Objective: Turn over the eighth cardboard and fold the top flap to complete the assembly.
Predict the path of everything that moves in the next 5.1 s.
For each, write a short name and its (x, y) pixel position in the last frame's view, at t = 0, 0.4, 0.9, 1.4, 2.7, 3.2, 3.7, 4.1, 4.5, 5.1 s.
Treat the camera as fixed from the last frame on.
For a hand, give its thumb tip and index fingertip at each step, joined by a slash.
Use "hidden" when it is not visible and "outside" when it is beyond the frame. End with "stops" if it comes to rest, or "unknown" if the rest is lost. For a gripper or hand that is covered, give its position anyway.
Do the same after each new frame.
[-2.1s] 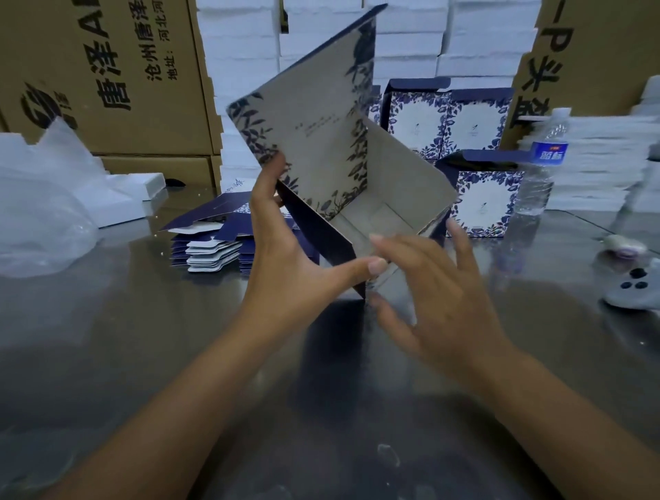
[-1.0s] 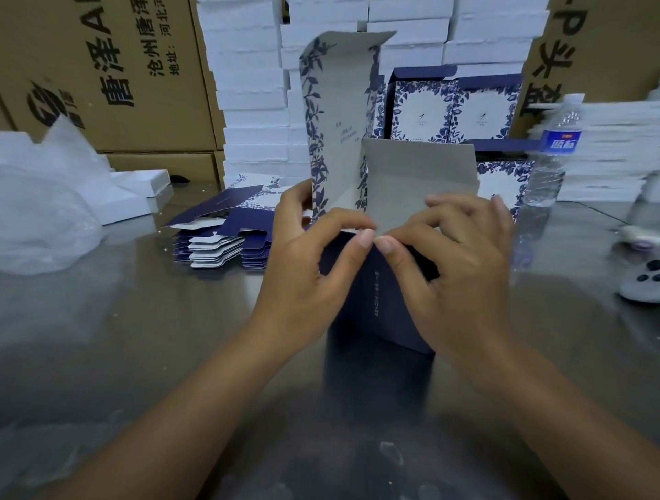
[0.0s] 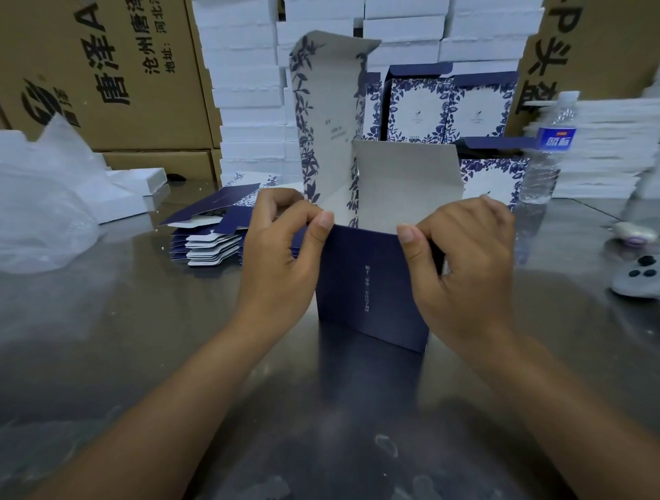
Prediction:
navy and white floral cardboard box: (376, 258) (375, 263) (374, 272) (375, 280) (388, 285) (405, 293) (391, 287) (389, 293) stops
left hand: (324, 212)/(331, 231) (310, 205)/(314, 229) (287, 195)/(308, 203) (313, 205)/(323, 195) (327, 220)/(342, 199) (339, 224)/(354, 203) (303, 197)/(295, 190) (308, 201)/(322, 219) (315, 213)/(312, 196) (336, 210)/(339, 217)
right hand: (415, 212)/(420, 250) (424, 210)/(430, 252) (467, 195)/(449, 219) (428, 223)/(424, 243) (405, 205)/(415, 215) (410, 201)/(410, 197) (406, 186)/(401, 210) (389, 199)/(380, 192) (331, 183)/(342, 207) (326, 198)/(347, 221)

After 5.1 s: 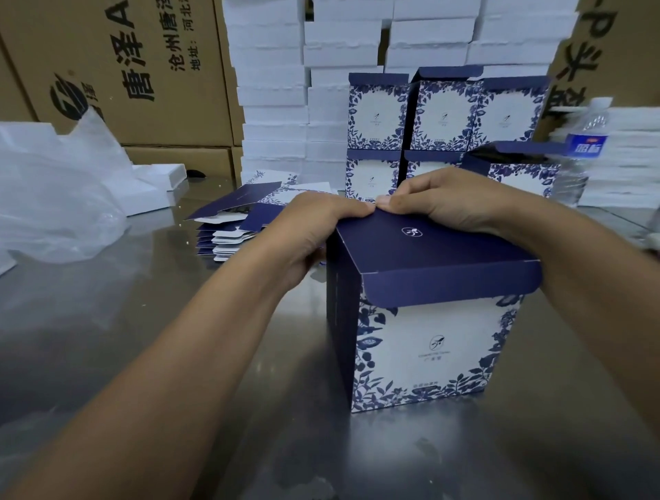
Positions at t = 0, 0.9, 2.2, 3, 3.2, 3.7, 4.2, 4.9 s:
navy and white floral cardboard box: (425, 299) (430, 303) (416, 275) (388, 257) (389, 255) (389, 254) (398, 249) (430, 218)
left hand: (373, 211)/(374, 218) (362, 203)/(353, 211) (412, 232)/(396, 220) (360, 213)/(366, 206) (347, 210)/(357, 200) (340, 210)/(349, 196) (345, 224)/(353, 195) (378, 267)/(390, 264)
right hand: (366, 198)/(385, 222) (415, 198)/(411, 210) (506, 166)/(495, 173) (406, 212)/(404, 212) (414, 210)/(412, 215) (439, 203)/(427, 211) (457, 205)/(445, 203) (420, 234)/(429, 184)

